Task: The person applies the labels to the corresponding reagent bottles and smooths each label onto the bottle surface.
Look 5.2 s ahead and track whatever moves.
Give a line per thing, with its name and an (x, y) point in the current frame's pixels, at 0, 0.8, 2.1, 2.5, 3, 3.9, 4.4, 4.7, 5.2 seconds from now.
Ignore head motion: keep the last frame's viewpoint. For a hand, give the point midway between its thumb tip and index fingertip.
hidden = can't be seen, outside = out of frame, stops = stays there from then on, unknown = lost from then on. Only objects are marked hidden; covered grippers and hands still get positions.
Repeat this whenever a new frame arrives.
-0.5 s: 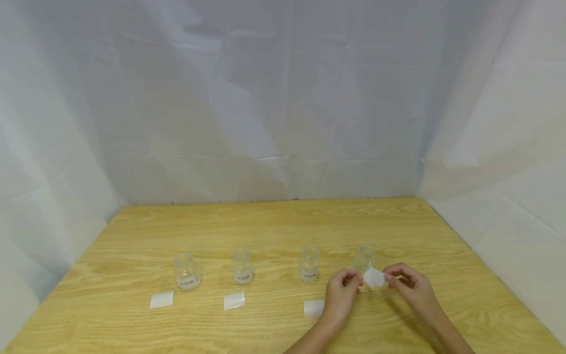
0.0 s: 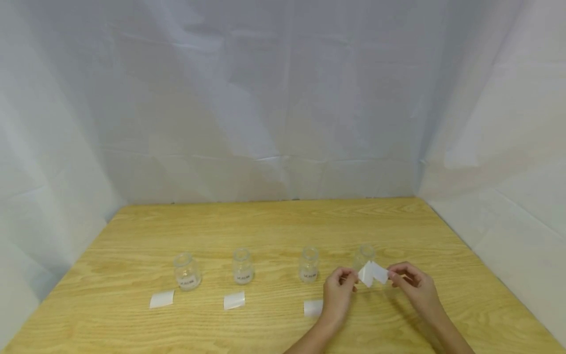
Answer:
white printed adhesive label: (379, 272) (392, 262) (386, 266) (379, 273) (375, 279) (375, 278) (373, 277) (370, 276) (368, 274)
glossy white label backing paper: (365, 274) (379, 297) (375, 310) stops
left hand: (348, 270) (359, 288) (355, 290) (363, 277) (365, 280) (359, 271) (355, 272) stops
right hand: (379, 269) (390, 261) (384, 263) (378, 269) (369, 273) (371, 273) (371, 272) (368, 273) (365, 269)

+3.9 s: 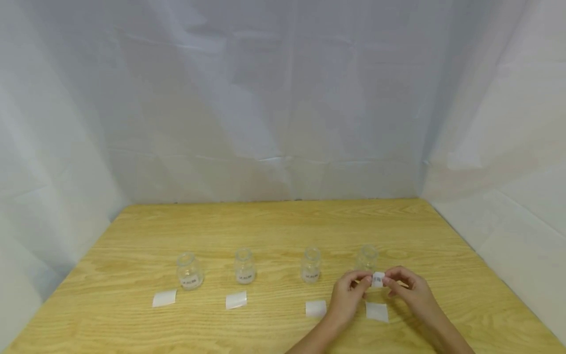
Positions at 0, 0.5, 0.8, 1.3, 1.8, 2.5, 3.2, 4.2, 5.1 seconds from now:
left hand: (361, 272) (357, 273) (355, 273) (354, 272) (352, 271) (351, 266) (354, 258) stops
right hand: (373, 273) (373, 273) (370, 274) (367, 270) (366, 270) (369, 269) (361, 263) (365, 266) (366, 266)

